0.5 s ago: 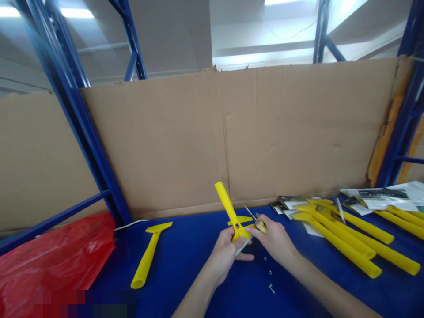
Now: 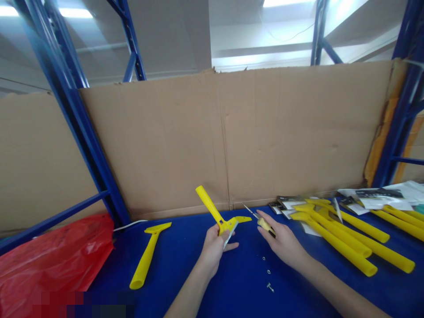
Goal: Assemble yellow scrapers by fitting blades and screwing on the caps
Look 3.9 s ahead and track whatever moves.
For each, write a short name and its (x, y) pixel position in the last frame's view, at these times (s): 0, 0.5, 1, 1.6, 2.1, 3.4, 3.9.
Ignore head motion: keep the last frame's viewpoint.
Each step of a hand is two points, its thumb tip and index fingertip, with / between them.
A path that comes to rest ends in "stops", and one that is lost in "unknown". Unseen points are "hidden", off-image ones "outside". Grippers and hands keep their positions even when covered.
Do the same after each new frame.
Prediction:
yellow and black screwdriver: (262, 223) (259, 230) (259, 232) (257, 227) (259, 224) (259, 223) (254, 225)
left hand: (233, 228)/(232, 224) (232, 226)/(228, 222) (229, 228)/(228, 221) (227, 229)/(226, 221) (228, 231)/(227, 222) (227, 231)/(226, 223) (223, 229)/(221, 221)
right hand: (260, 226)/(256, 211) (262, 235)/(254, 225) (263, 237)/(254, 227) (268, 231)/(264, 218) (267, 218)/(269, 213) (269, 214)/(267, 216) (264, 221)/(266, 207)

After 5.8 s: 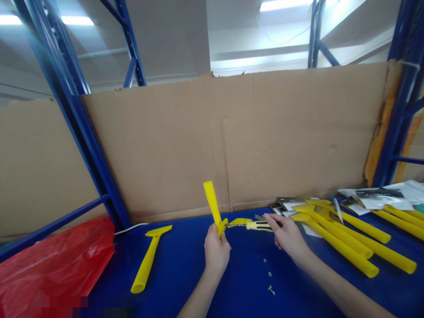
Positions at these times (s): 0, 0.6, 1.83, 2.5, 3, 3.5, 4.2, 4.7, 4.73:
yellow scraper: (214, 208) (216, 208) (216, 209) (214, 208) (218, 209) (228, 214) (246, 223) (269, 213) (273, 210)
yellow and black screwdriver: (256, 225) (257, 225) (253, 229) (253, 229) (256, 228) (255, 236) (269, 224) stops
right hand: (264, 217)/(261, 215) (265, 218)/(263, 213) (263, 217)/(259, 218) (263, 221)/(260, 216) (266, 218)/(260, 217) (256, 236)/(253, 239) (269, 212)/(263, 214) (282, 213)/(276, 207) (284, 213)/(278, 206)

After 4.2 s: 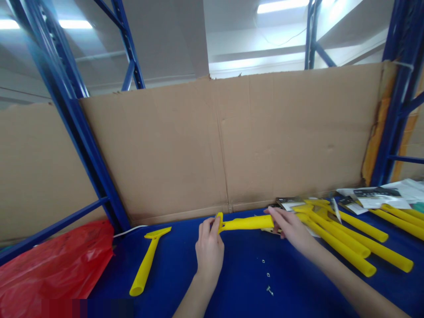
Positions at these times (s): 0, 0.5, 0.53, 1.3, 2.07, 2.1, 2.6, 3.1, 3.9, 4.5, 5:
yellow scraper: (244, 223) (267, 213) (271, 210) (311, 209) (318, 213) stops
yellow scraper: (148, 258) (148, 258) (148, 258) (164, 246) (209, 252) (210, 253) (213, 249) (222, 260) (229, 266) (238, 268) (243, 266)
metal blade: (260, 219) (260, 219) (260, 219) (260, 219) (259, 219) (259, 220) (261, 207) (249, 221) (235, 224) (229, 224) (228, 218)
left hand: (212, 233)/(219, 216) (205, 225)/(204, 215) (201, 225)/(199, 217) (172, 239)/(172, 234) (221, 225)/(219, 225) (222, 225)/(220, 225) (218, 220)/(220, 217) (238, 236)/(235, 231) (247, 243)/(244, 235) (227, 224)/(230, 226) (225, 218)/(229, 224)
right hand: (267, 212)/(262, 215) (280, 213)/(274, 207) (282, 213)/(277, 206) (310, 211)/(309, 203) (254, 216)/(255, 213) (254, 216)/(255, 213) (261, 195)/(259, 198) (246, 220)/(241, 217) (242, 225)/(238, 225) (240, 223)/(237, 228) (241, 221)/(237, 218)

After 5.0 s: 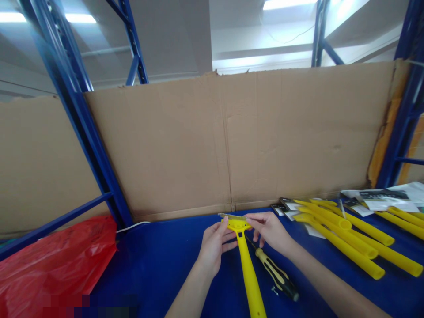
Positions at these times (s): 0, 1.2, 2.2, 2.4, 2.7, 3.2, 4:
yellow and black screwdriver: (270, 264) (270, 264) (269, 223) (277, 223) (288, 223) stops
yellow scraper: (247, 265) (246, 266) (235, 265) (236, 266) (237, 265) (239, 269) (243, 269)
metal blade: (233, 216) (233, 221) (223, 222) (224, 224) (225, 225) (228, 227) (228, 227)
yellow scraper cap: (242, 220) (242, 220) (242, 220) (242, 220) (234, 218) (254, 215) (240, 231)
left hand: (228, 217)/(232, 222) (225, 223)/(227, 222) (214, 224)/(215, 223) (216, 225)/(217, 224) (216, 225)/(218, 224) (220, 228)/(222, 227) (228, 229)/(231, 229)
right hand: (245, 220)/(240, 217) (247, 214)/(244, 224) (271, 223)/(264, 226) (264, 216)/(259, 216) (245, 224)/(242, 220) (254, 205)/(256, 209) (233, 227)/(235, 229)

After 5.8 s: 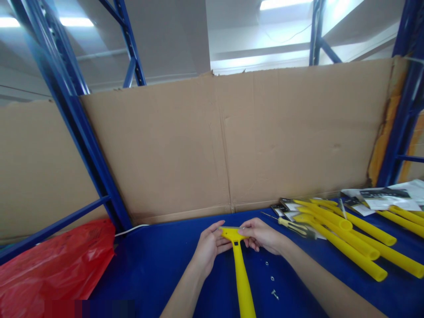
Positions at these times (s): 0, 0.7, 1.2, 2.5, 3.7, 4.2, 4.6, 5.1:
yellow scraper: (241, 269) (259, 244) (267, 243) (263, 244) (226, 209) (226, 209) (228, 208) (229, 208)
metal blade: (231, 227) (233, 214) (239, 214) (233, 221) (238, 229) (238, 229) (240, 230) hidden
yellow scraper cap: (233, 233) (235, 217) (241, 219) (237, 224) stops
small metal screw: (274, 292) (274, 292) (274, 292) (274, 292) (274, 292) (270, 289) (244, 235) (232, 231)
left hand: (223, 229)/(224, 221) (224, 220)/(222, 217) (267, 264)/(270, 263) (234, 231)/(231, 226) (233, 228)/(230, 232) (234, 229)/(231, 231) (236, 230)/(232, 232) (238, 229)/(233, 234)
right hand: (237, 231)/(238, 235) (239, 219)/(239, 231) (244, 219)/(246, 232) (240, 228)/(244, 240) (256, 239)/(260, 242) (272, 288)/(270, 289) (243, 235)/(244, 242) (235, 229)/(232, 236)

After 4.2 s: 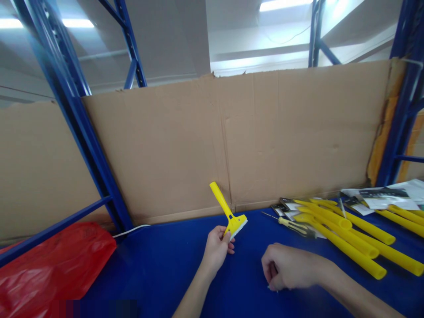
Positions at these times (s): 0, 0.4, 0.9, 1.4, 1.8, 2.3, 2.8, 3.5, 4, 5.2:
yellow and black screwdriver: (289, 223) (289, 223) (289, 223) (289, 223) (289, 223) (289, 223) (282, 227) (264, 238) (264, 237) (256, 228)
yellow scraper cap: (236, 224) (238, 225) (235, 224) (236, 225) (237, 227) (238, 226) (232, 223) (233, 224) (233, 225) (226, 223)
small metal screw: (271, 288) (244, 235) (233, 231) (233, 230) (235, 231) hidden hidden hidden hidden hidden
left hand: (235, 229)/(231, 231) (237, 229)/(233, 232) (239, 229)/(234, 234) (241, 230)/(235, 233) (242, 232)/(236, 235) (238, 231)/(233, 232) (233, 229)/(230, 230) (233, 232)/(231, 233) (231, 233)/(231, 233) (221, 231)/(224, 231)
right hand: (273, 287)/(271, 288) (243, 235)/(245, 242) (236, 229)/(233, 236) (236, 228)/(241, 234) (237, 230)/(241, 235) (251, 222)/(254, 227) (285, 231)/(275, 224) (270, 241)/(257, 235) (269, 239)/(260, 226) (264, 219)/(266, 211)

